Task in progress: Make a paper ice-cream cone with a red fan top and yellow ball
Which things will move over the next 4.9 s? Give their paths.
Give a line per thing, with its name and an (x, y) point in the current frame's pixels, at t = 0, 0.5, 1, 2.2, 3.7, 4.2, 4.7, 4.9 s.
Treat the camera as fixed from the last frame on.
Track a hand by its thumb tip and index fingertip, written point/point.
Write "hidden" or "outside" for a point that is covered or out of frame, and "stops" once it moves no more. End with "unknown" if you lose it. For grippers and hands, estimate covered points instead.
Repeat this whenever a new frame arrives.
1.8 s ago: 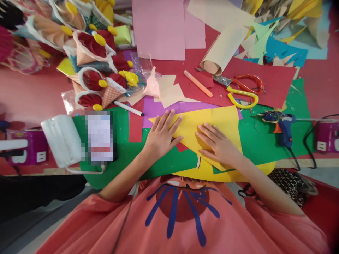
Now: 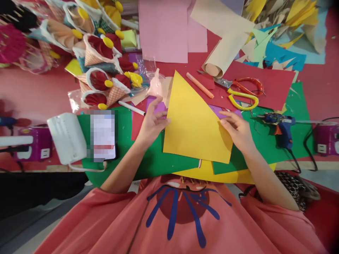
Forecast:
yellow paper sheet: (193, 127) (190, 126) (189, 129) (189, 116) (188, 112) stops
left hand: (173, 119)/(164, 99) (169, 127)/(177, 122) (174, 133)/(183, 126) (178, 127)/(175, 131) (190, 144)/(192, 126) stops
right hand: (220, 120)/(217, 115) (210, 141)/(201, 131) (204, 160)/(200, 140) (227, 135)/(230, 142) (207, 139)/(198, 130) (206, 141)/(195, 132) stops

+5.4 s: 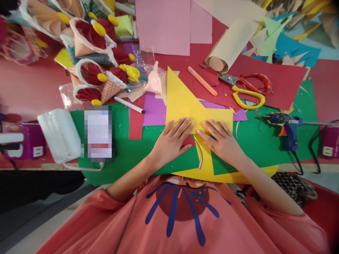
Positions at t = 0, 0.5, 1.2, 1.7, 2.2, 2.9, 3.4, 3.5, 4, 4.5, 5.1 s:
left hand: (192, 145)/(193, 124) (192, 144)/(193, 125) (192, 144)/(193, 124) (192, 144)/(192, 124) (191, 144)/(196, 127) (190, 144)/(198, 129) (190, 143)/(198, 130) (189, 143)/(197, 133) (192, 152)/(195, 134) (186, 151)/(190, 135) (181, 147)/(182, 134)
right hand: (207, 140)/(197, 131) (206, 143)/(195, 133) (205, 143)/(196, 133) (204, 142)/(196, 133) (204, 143)/(195, 134) (218, 144)/(211, 133) (211, 145)/(207, 135) (211, 146)/(207, 135) (211, 146)/(207, 135) (214, 147)/(211, 133) (219, 146)/(218, 136)

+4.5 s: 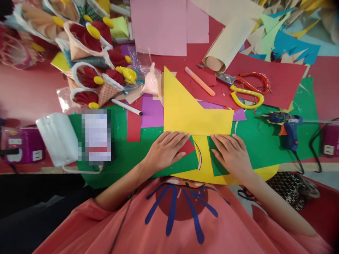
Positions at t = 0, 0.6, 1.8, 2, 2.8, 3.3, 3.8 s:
yellow paper sheet: (188, 113) (187, 113) (187, 113) (187, 113) (186, 113) (187, 115) (204, 102)
left hand: (185, 152)/(189, 136) (179, 148)/(181, 135) (179, 149)/(179, 135) (191, 149)/(192, 136) (172, 150)/(170, 135) (168, 152)/(170, 138) (175, 137)/(177, 127)
right hand: (213, 147)/(209, 133) (218, 147)/(217, 136) (214, 147)/(214, 136) (205, 146)/(202, 135) (224, 148)/(221, 135) (228, 136)/(227, 131) (234, 131)/(229, 133)

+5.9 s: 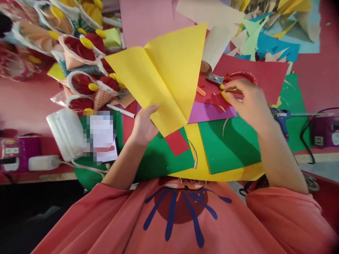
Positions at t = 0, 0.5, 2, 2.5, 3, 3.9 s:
yellow paper sheet: (165, 76) (164, 81) (147, 75) (150, 78) (153, 79) (154, 79)
scissors with yellow and red handles: (231, 85) (229, 87) hidden hidden (223, 143) (222, 146)
left hand: (160, 105)/(161, 97) (159, 106)/(161, 99) (151, 102)/(152, 94) (153, 103)/(154, 100) (153, 107)/(154, 97) (152, 108)/(152, 94)
right hand: (225, 95)/(220, 90) (229, 93)/(225, 73) unknown

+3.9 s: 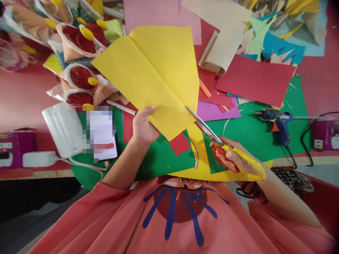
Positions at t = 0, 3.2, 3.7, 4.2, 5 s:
yellow paper sheet: (158, 76) (171, 92) (171, 94) (173, 96) (174, 96)
left hand: (155, 106)/(155, 91) (154, 110)/(156, 101) (159, 113)/(162, 100) (162, 114)/(164, 103) (161, 115)/(162, 105)

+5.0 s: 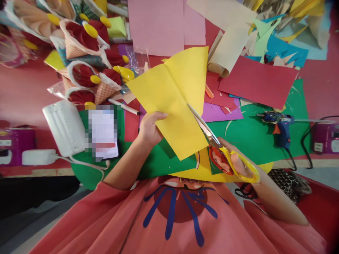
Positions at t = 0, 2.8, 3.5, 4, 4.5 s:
yellow paper sheet: (177, 97) (188, 109) (188, 111) stops
left hand: (163, 115)/(165, 105) (177, 113)/(171, 105) (178, 113)/(173, 105) (179, 113)/(172, 105) (180, 114)/(173, 106)

